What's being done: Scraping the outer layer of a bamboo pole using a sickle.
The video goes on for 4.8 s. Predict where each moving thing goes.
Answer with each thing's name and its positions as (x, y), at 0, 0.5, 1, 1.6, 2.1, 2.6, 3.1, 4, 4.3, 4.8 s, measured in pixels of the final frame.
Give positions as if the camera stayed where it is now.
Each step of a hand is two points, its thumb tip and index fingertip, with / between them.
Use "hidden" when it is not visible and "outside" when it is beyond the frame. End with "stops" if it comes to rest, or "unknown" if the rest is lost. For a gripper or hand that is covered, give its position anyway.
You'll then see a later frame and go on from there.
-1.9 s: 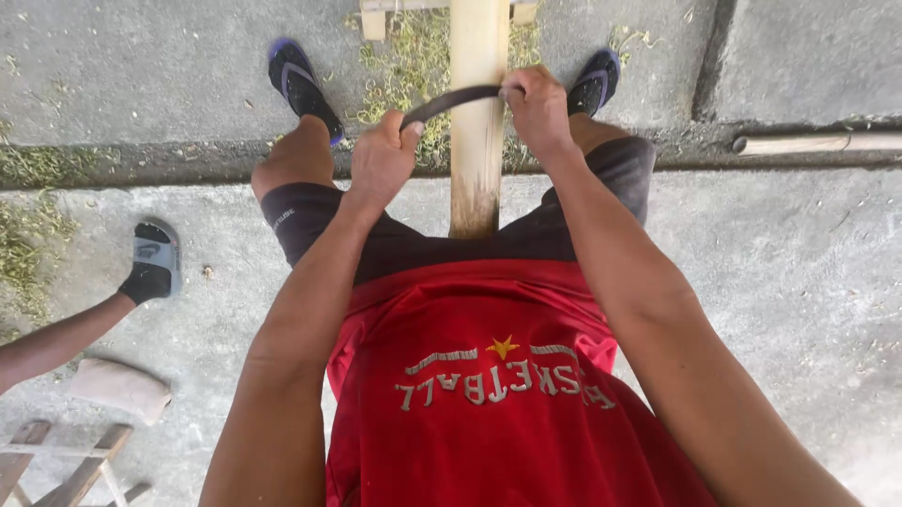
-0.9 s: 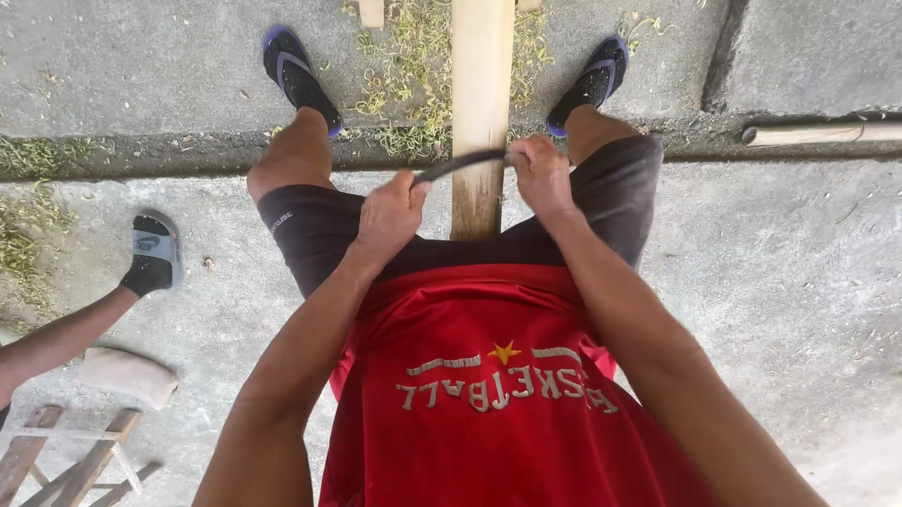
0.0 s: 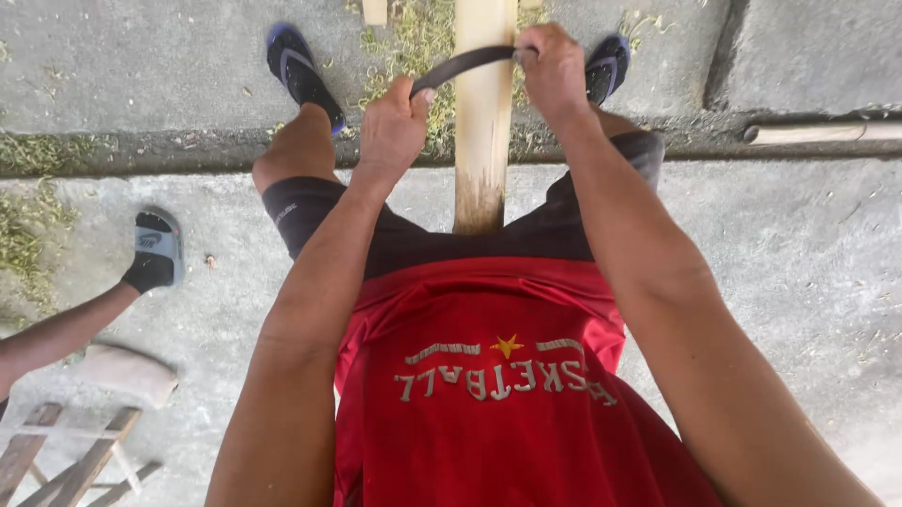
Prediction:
curved metal sickle: (450, 68) (448, 136) (438, 103) (435, 102) (442, 162) outside (442, 19) (452, 89) (446, 163) (469, 13)
left hand: (427, 94)/(413, 99) (427, 151)/(412, 153) (415, 133)/(402, 142) (410, 131)/(396, 135) (418, 169)/(405, 168) (417, 9)/(407, 23) (421, 49)/(414, 60) (428, 115)/(413, 115) (422, 168)/(408, 164) (447, 42)/(436, 51)
right hand: (520, 55)/(519, 59) (518, 117)/(514, 117) (509, 97)/(511, 98) (516, 102)/(514, 102) (513, 149)/(513, 147) outside outside/(527, 2) (529, 74)/(525, 69) (524, 144)/(522, 151) outside

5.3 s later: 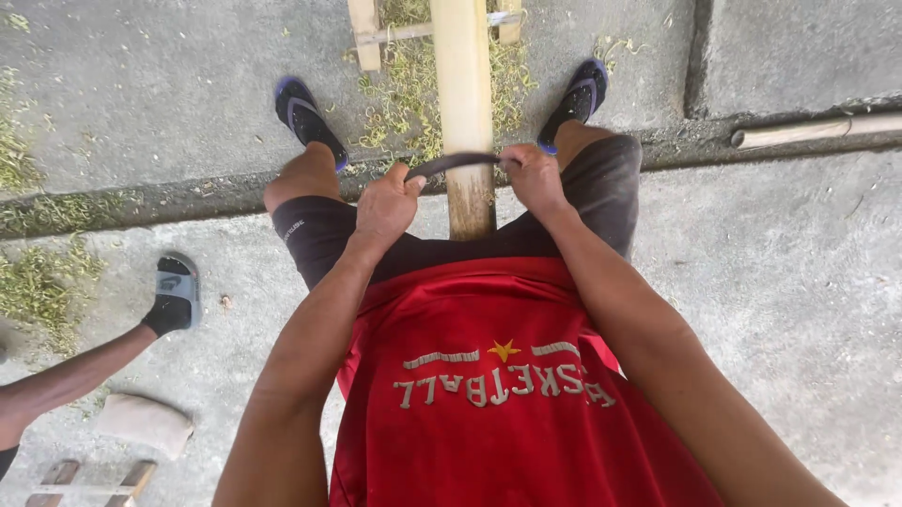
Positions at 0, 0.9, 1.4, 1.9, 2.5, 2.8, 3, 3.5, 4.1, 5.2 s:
curved metal sickle: (441, 163) (446, 171) (448, 172) (401, 157) (346, 129) (347, 133) (332, 108) (430, 24) outside outside
thick pale bamboo pole: (464, 82) (464, 82) (464, 82) (464, 82) (440, 61) (434, 53) (432, 50) (437, 56) (439, 39) (438, 40)
left hand: (426, 184)/(410, 185) (422, 195)/(413, 196) (431, 196)/(422, 196) (389, 183)/(393, 195) (356, 177)/(353, 173) (363, 182)/(361, 177) (351, 162)/(354, 160) (393, 43)/(389, 15) outside outside
right hand: (507, 161)/(506, 157) (539, 182)/(535, 169) outside outside (430, 161)/(445, 134) (415, 149)/(454, 119) (414, 143)/(467, 112) (416, 124)/(478, 93) (415, 125)/(478, 95) (416, 126)/(480, 83)

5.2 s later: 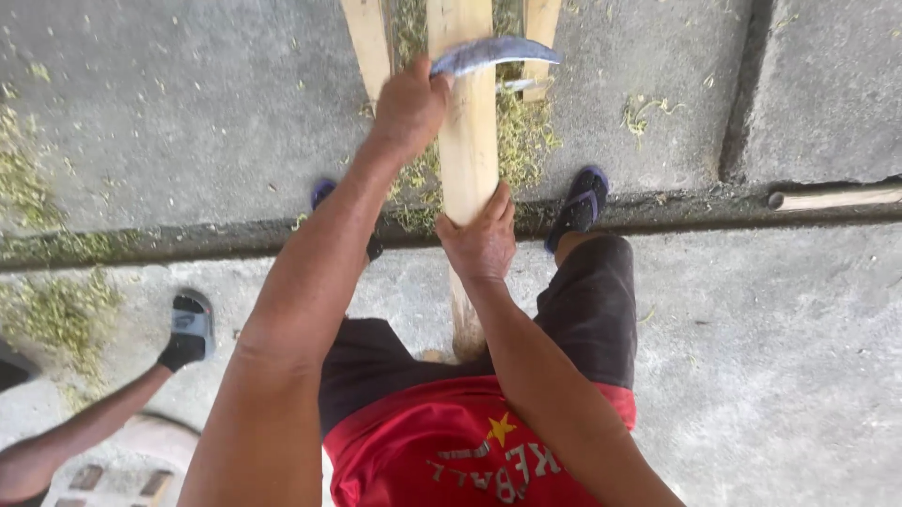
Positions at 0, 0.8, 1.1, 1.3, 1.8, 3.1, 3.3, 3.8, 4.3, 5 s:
curved metal sickle: (476, 54) (457, 22) (473, 54) (479, 67) (434, 18) (455, 29) (461, 25) (473, 51) (462, 32) (456, 26)
left hand: (438, 69)/(431, 74) (431, 67)/(427, 75) (433, 72)/(433, 79) (440, 83)/(441, 91) (422, 69)/(428, 76) (423, 67)/(427, 75) (431, 69)/(431, 76) (439, 61)/(436, 58) (433, 53)/(434, 52) (443, 61)/(436, 60)

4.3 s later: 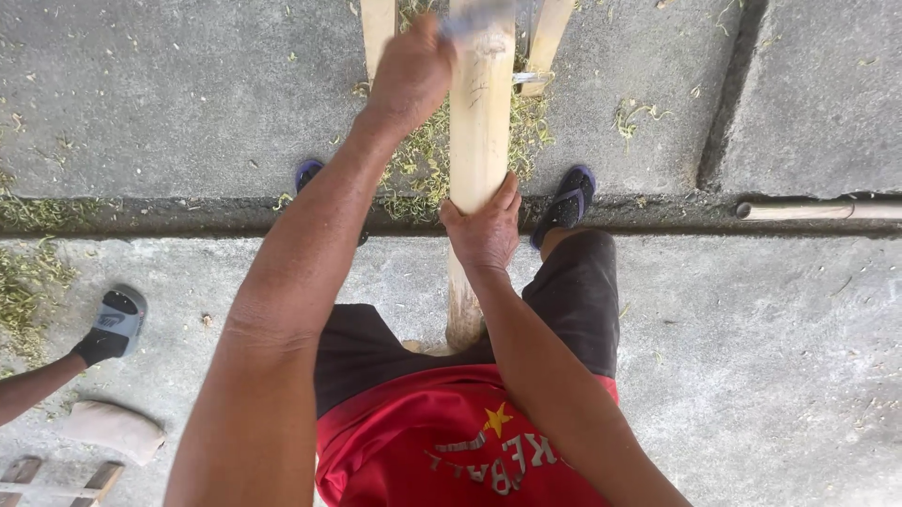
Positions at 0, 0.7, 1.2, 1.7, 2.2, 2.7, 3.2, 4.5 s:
curved metal sickle: (476, 17) (471, 9) (497, 39) (493, 18) (499, 44) (499, 45) (458, 19) (491, 46)
left hand: (445, 36)/(444, 35) (455, 45)/(447, 44) (465, 51)/(454, 42) (463, 47)/(453, 31) (466, 59)/(454, 50) (461, 54)/(448, 44) (456, 54)/(446, 34) (456, 67)/(454, 74)

